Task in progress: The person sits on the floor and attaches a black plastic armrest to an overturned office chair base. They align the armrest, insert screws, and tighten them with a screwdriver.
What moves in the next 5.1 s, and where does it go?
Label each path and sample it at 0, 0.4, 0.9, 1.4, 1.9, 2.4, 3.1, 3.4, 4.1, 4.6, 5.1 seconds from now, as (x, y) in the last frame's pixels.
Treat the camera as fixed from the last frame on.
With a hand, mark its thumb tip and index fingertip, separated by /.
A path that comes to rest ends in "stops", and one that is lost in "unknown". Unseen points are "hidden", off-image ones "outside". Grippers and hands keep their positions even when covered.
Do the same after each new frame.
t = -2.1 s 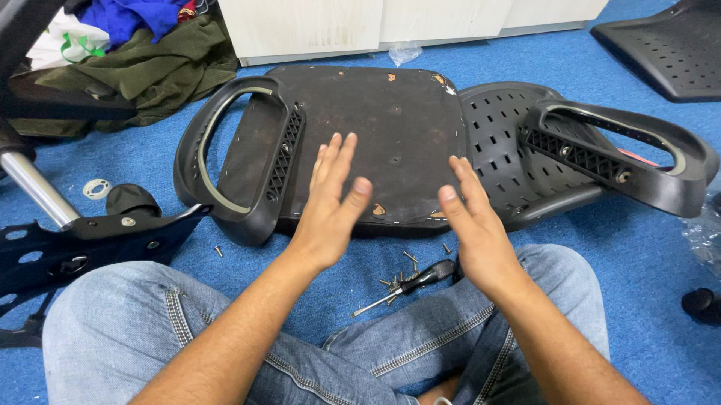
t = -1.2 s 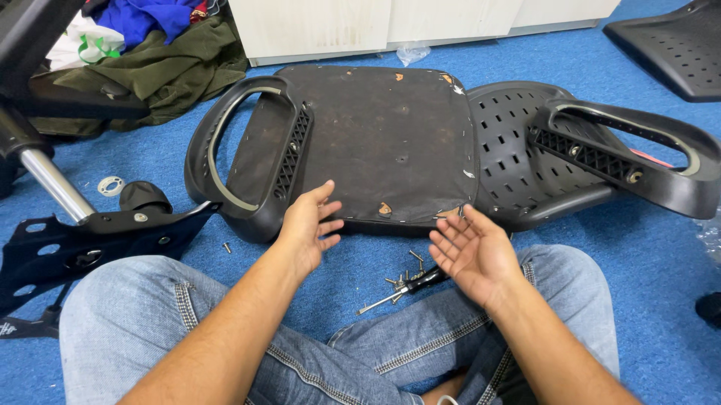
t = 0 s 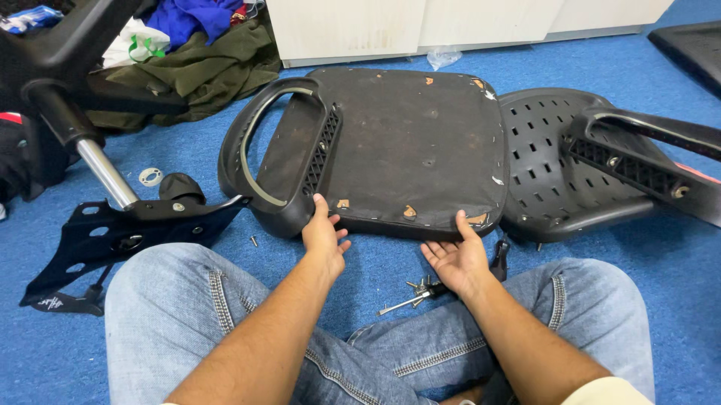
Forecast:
black padded chair seat: (397, 147) (399, 148) (411, 146) (421, 144) (422, 141) (430, 138) (447, 156) (448, 158) (439, 159) (435, 152) (453, 153)
black plastic loop armrest: (279, 155) (283, 155) (280, 153) (283, 156) (285, 153) (287, 146) (331, 171) (335, 180) (331, 183) (320, 173) (287, 151)
left hand: (318, 195)/(331, 208) (295, 197)/(322, 202) (299, 197)/(340, 208) (335, 215)/(329, 221) (345, 215)/(331, 214) (331, 194)/(297, 175) (389, 202)/(363, 211) (381, 209)/(359, 203) (379, 206)/(357, 202) (385, 204)/(367, 213) (272, 136)/(296, 146)
right hand: (461, 211)/(439, 225) (462, 208)/(440, 221) (498, 198)/(476, 206) (502, 206)/(490, 213) (421, 202)/(398, 212) (417, 198)/(399, 205) (471, 196)/(446, 201) (472, 212)/(450, 221) (448, 220)/(425, 236) (433, 209)/(417, 210) (447, 189)/(440, 184)

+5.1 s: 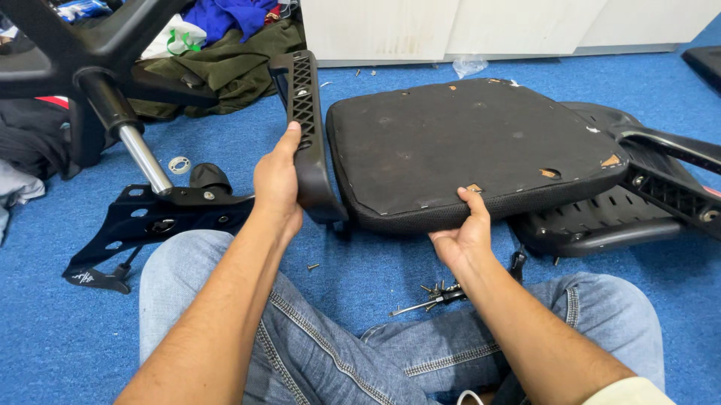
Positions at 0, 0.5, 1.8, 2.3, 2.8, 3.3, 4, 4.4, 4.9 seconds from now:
black padded chair seat: (467, 150) (444, 125) (435, 129) (433, 131) (409, 141) (406, 140) (421, 148) (468, 135) (459, 143)
black plastic loop armrest: (306, 141) (295, 143) (317, 139) (315, 140) (300, 144) (311, 142) (316, 142) (318, 141) (322, 137)
left hand: (293, 125)/(315, 136) (280, 139)/(301, 144) (320, 153)/(340, 166) (317, 155)/(338, 164) (308, 166)/(337, 167) (321, 165)/(346, 166) (322, 160)/(344, 166) (323, 162)/(345, 170) (329, 153)/(348, 156)
right hand: (459, 187)/(452, 182) (458, 166)/(440, 161) (553, 152)/(514, 160) (537, 160)/(518, 154) (486, 185)/(469, 172) (526, 175)/(490, 197) (521, 183)/(494, 166) (522, 185)/(504, 166) (477, 209)/(455, 200)

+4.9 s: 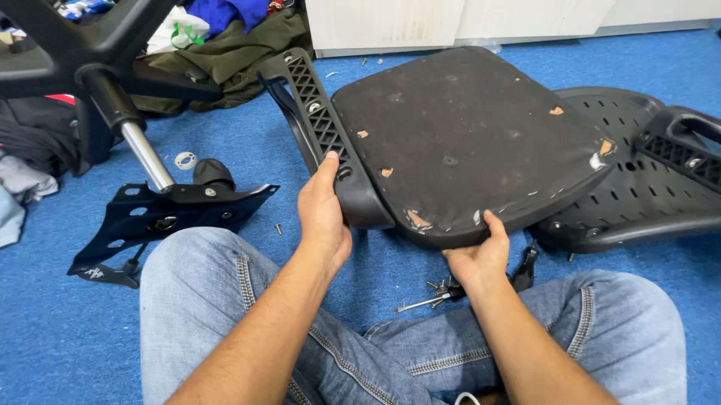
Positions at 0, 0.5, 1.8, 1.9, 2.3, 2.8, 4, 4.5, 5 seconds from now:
black padded chair seat: (467, 141) (459, 143) (460, 135) (458, 136) (465, 138) (450, 140) (439, 142) (451, 142) (446, 142)
black plastic loop armrest: (322, 139) (327, 144) (363, 150) (367, 146) (380, 153) (384, 170) (388, 176) (385, 179) (367, 171)
left hand: (329, 157)/(350, 158) (332, 159)/(347, 159) (363, 139)/(374, 149) (366, 137)/(378, 156) (386, 149)/(394, 158) (418, 163)/(404, 168) (391, 134)/(404, 141) (374, 127)/(402, 138) (375, 125)/(403, 144)
right hand: (487, 210)/(464, 200) (478, 230)/(473, 256) (486, 178)/(449, 184) (485, 178)/(450, 190) (492, 171)/(456, 182) (488, 166)/(443, 169) (519, 222)/(454, 221) (489, 211)/(449, 209) (441, 219)/(428, 228)

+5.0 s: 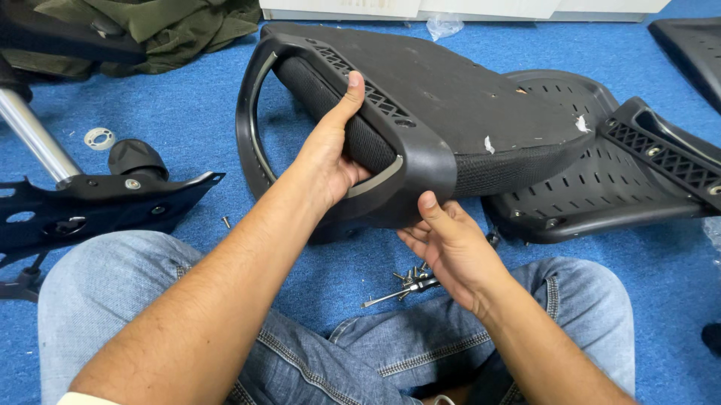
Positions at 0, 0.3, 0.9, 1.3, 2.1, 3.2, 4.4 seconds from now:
black padded chair seat: (434, 104) (421, 103) (411, 111) (428, 121) (450, 120) (446, 97) (467, 104)
black plastic loop armrest: (344, 133) (343, 130) (354, 155) (411, 187) (433, 199) (441, 178) (450, 185)
left hand: (356, 76)/(382, 105) (371, 87)/(384, 106) (392, 121)/(398, 133) (471, 155)/(452, 179) (364, 84)/(389, 109) (310, 253)/(300, 257) (354, 179)/(336, 195)
right hand: (429, 190)/(408, 201) (511, 164)/(425, 158) (513, 204)/(464, 209) (403, 269)/(385, 258) (542, 161)/(495, 162) (540, 117)/(505, 114) (540, 124)/(503, 121)

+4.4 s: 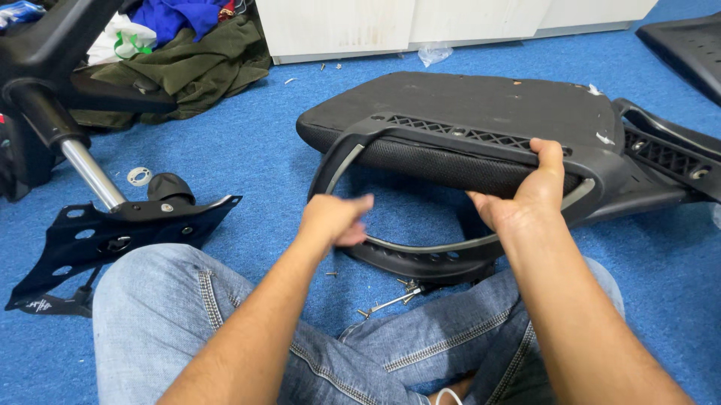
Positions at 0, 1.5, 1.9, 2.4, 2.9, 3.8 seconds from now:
black padded chair seat: (467, 124) (375, 158) (373, 157) (373, 151) stops
black plastic loop armrest: (462, 197) (389, 236) (386, 237) (392, 225) (381, 224) (375, 226)
left hand: (373, 201)/(356, 219) (318, 167)/(328, 173) (304, 160)/(329, 167) (320, 160)/(330, 162) (328, 176)/(331, 175) (353, 165)/(323, 184)
right hand: (536, 134)/(502, 135) (491, 246)/(473, 266) (508, 247)/(528, 212) (515, 228)/(515, 186) (429, 220)/(434, 170) (432, 217)/(435, 161)

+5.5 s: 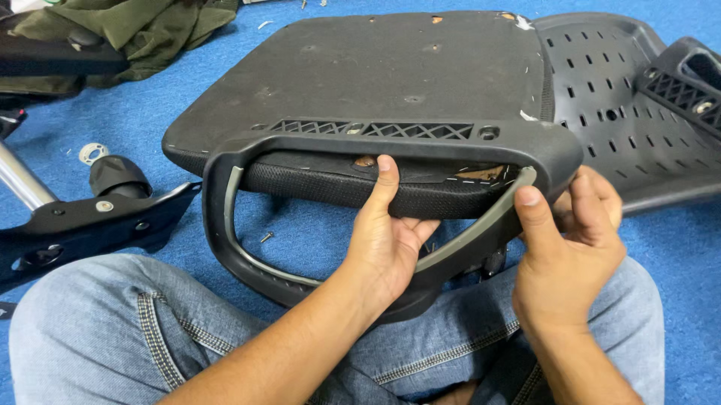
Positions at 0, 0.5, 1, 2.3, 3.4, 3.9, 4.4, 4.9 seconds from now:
black padded chair seat: (372, 99) (372, 100) (369, 98) (350, 106) (347, 104) (344, 99) (355, 95) (355, 100)
black plastic loop armrest: (381, 210) (372, 204) (374, 203) (360, 205) (357, 194) (353, 198) stops
left hand: (383, 161)/(417, 163) (360, 149)/(405, 154) (358, 148)/(396, 158) (385, 156)/(405, 163) (382, 151)/(399, 157) (388, 154)/(402, 163) (368, 134)/(389, 142) (378, 135)/(393, 139)
right hand: (526, 188)/(558, 160) (517, 205)/(554, 170) (517, 222)/(548, 183) (488, 216)/(536, 157) (533, 197)/(539, 162) (527, 195)/(524, 167) (597, 201)/(579, 195) (467, 246)/(464, 233)

